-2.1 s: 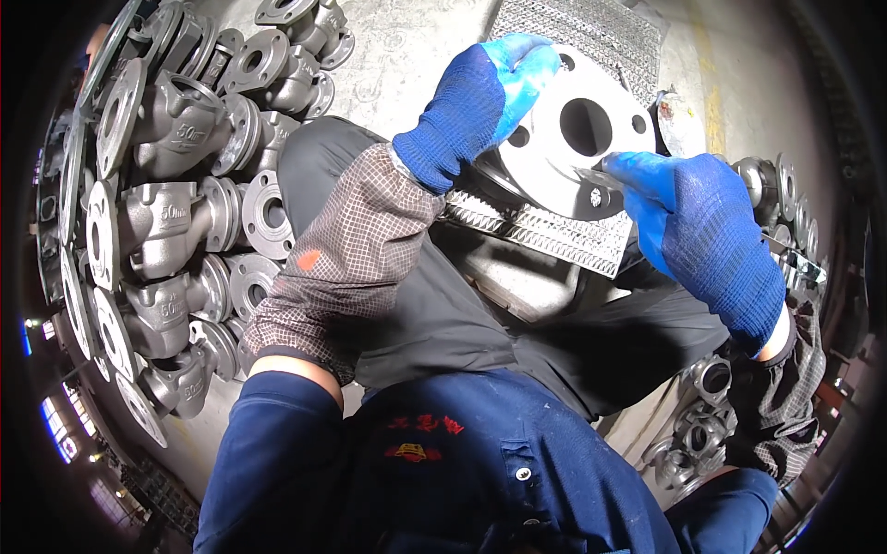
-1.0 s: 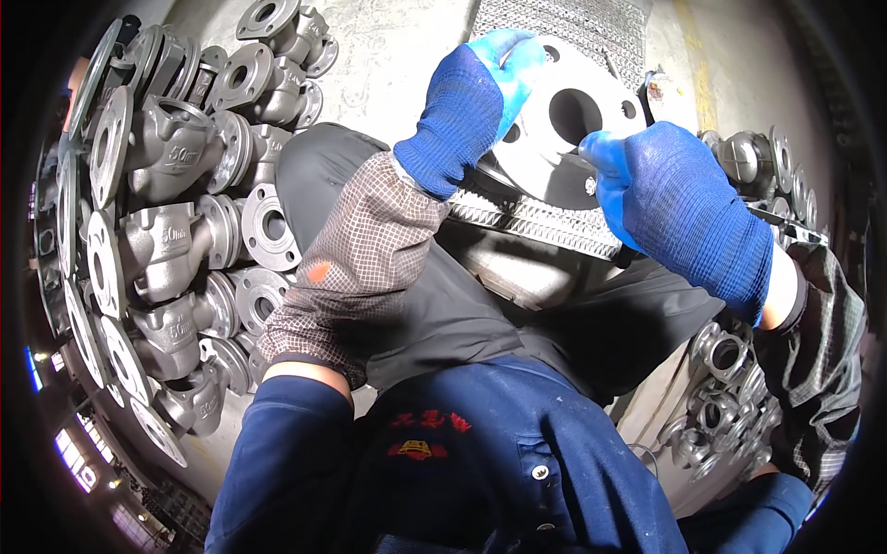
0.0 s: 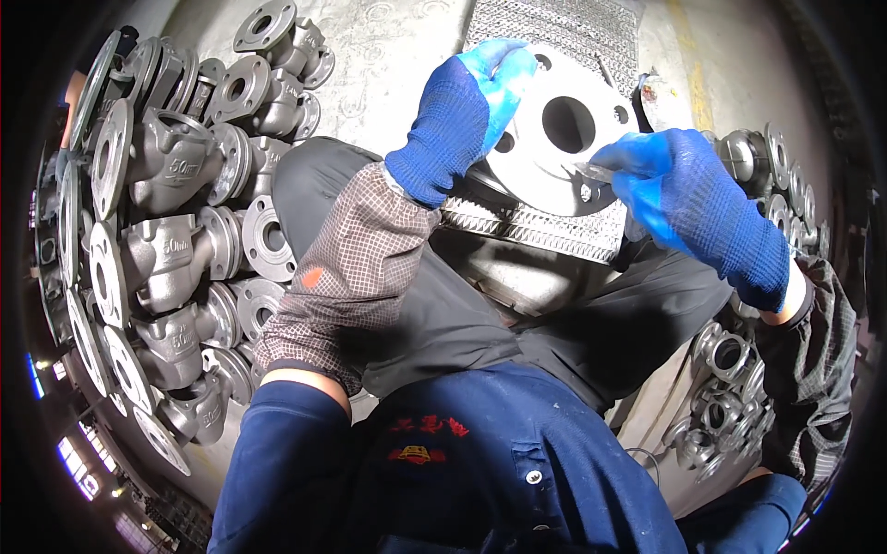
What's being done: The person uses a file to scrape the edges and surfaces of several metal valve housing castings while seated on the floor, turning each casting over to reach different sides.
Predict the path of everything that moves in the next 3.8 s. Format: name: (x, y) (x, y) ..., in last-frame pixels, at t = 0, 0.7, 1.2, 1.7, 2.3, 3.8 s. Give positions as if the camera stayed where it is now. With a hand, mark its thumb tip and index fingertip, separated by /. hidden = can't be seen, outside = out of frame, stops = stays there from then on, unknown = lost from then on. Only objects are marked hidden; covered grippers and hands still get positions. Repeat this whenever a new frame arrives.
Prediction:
long flat metal file: (599, 173) (696, 192) (695, 190) (604, 180) (699, 191) (587, 181)
right hand: (627, 178)/(605, 170) (616, 189)/(612, 183) (604, 174)/(598, 143) (615, 185)/(630, 194) (618, 173)/(608, 166) (608, 187)/(593, 196)

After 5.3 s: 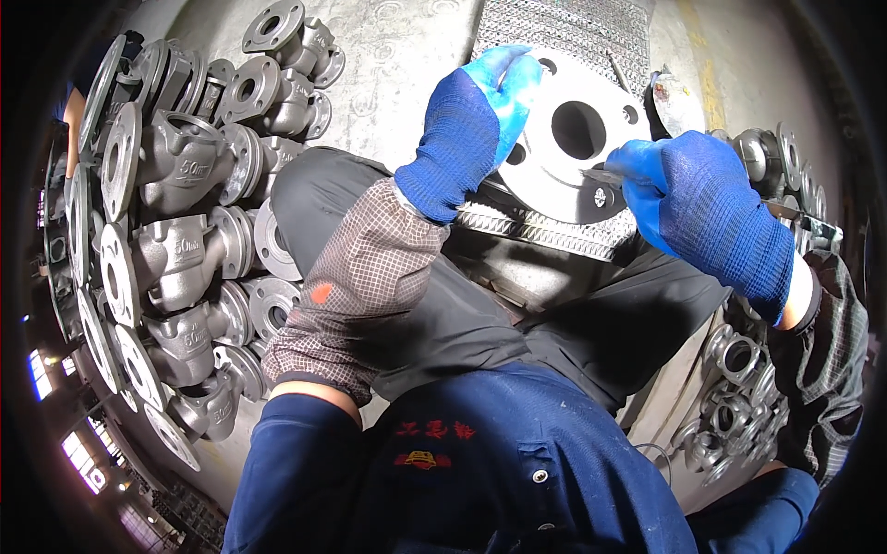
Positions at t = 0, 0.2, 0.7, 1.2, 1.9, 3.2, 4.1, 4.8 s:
long flat metal file: (707, 198) (716, 194) (708, 191) (691, 193) (693, 223) (691, 207) (649, 203) (655, 300)
pencil die grinder with hose: (615, 72) (615, 72) (615, 72) (615, 72) (615, 72) (615, 72) (644, 117) (575, 206)
left hand: (543, 68)/(524, 61) (545, 66)/(527, 56) (538, 69)/(530, 62) (539, 74)/(519, 63) (574, 308)/(616, 262) (541, 81)/(531, 58) (502, 97)/(497, 52) (608, 172)/(634, 193)
right hand: (644, 177)/(626, 174) (644, 175)/(630, 174) (615, 177)/(620, 177) (606, 187)/(606, 177) (675, 158)/(654, 132) (615, 176)/(590, 162) (648, 142)/(656, 153) (624, 307)/(637, 272)

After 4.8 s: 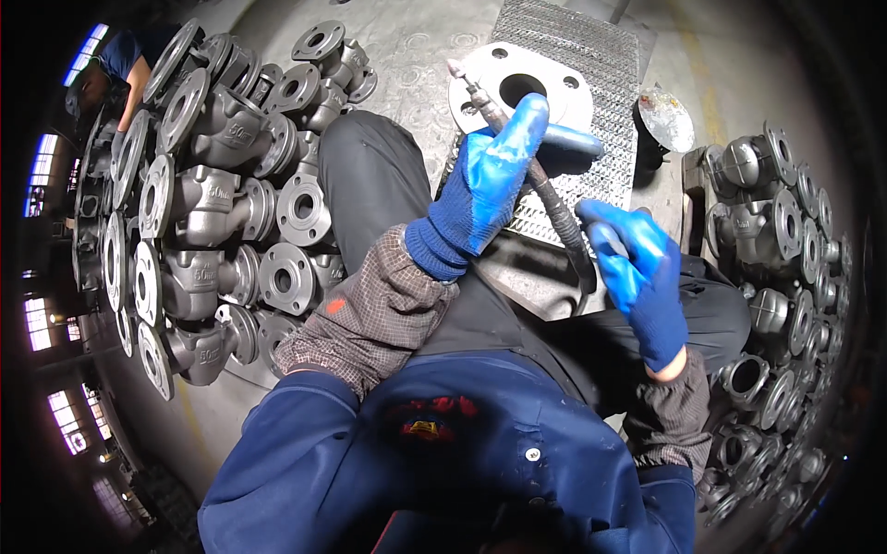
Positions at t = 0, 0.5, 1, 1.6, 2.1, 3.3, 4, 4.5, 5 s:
long flat metal file: (613, 242) (612, 202) (576, 200) (579, 199) (570, 205) (672, 178) (656, 137) (633, 122) (639, 126)
pencil die grinder with hose: (524, 155) (555, 153) (524, 172) (532, 170) (520, 175) (567, 61) stops
left hand: (531, 107)/(578, 145) (585, 133)/(625, 181) (556, 161)/(580, 173) (559, 163)/(578, 186) (543, 153)/(578, 192) (472, 47)/(480, 42) (508, 60)/(506, 61) stops
right hand: (581, 250)/(590, 215) (587, 211)/(546, 257) (549, 206)/(526, 248) (550, 212)/(526, 241) (545, 209)/(519, 251) (628, 75)/(626, 64) (579, 139)/(568, 118) (547, 127)/(553, 133) (552, 126)/(559, 130)

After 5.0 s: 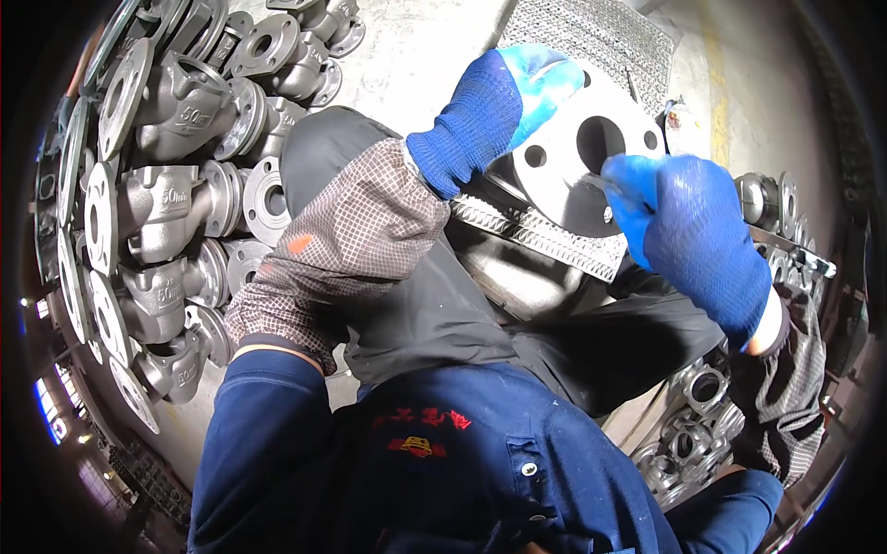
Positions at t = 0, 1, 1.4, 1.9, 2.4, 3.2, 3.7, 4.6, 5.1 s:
flanged metal valve casting: (583, 152) (581, 151) (581, 151) (579, 150) (580, 145) (593, 145) (583, 115) (482, 65) (477, 90)
long flat metal file: (710, 222) (707, 236) (709, 225) (700, 227) (678, 228) (662, 333) (646, 295) (583, 123) (571, 165)
left hand: (576, 77)/(568, 63) (553, 89)/(574, 68) (573, 80)/(567, 72) (572, 87)/(566, 74) (574, 85)/(571, 72) (568, 388)/(606, 340) (611, 150)/(616, 73) outside (421, 11)/outside
right hand: (617, 182)/(619, 184) (630, 208)/(625, 192) (620, 196)/(625, 197) (608, 188)/(627, 198) (591, 166)/(595, 174) (691, 285)/(668, 260) (662, 283)/(621, 263) (585, 104)/(563, 101) (581, 120)/(557, 117)

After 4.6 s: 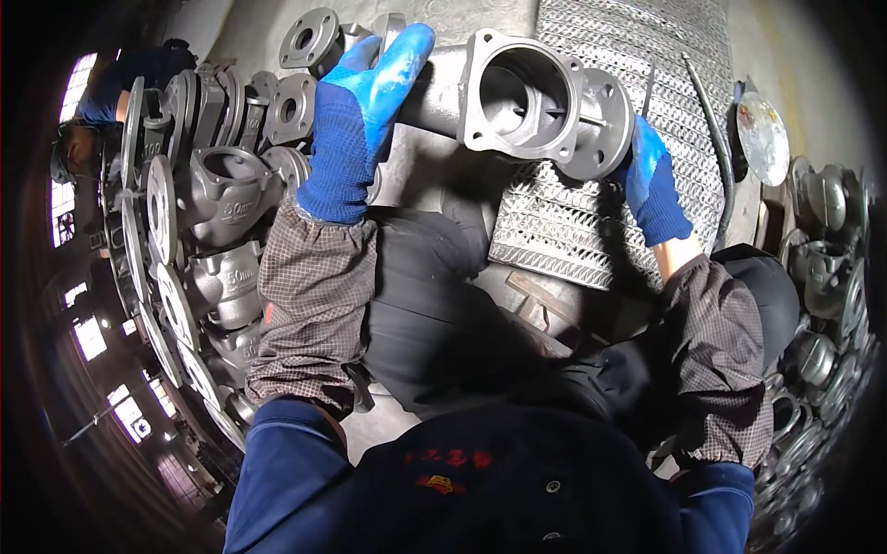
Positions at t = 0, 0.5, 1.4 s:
flanged metal valve casting: (502, 104) (502, 136) (574, 161)
long flat metal file: (639, 138) (634, 184) (754, 258)
left hand: (407, 50)/(405, 33) (395, 81)/(406, 40) (503, 119)/(458, 42)
right hand: (637, 116)/(613, 113) (638, 129)/(611, 128) (730, 166)/(735, 186)

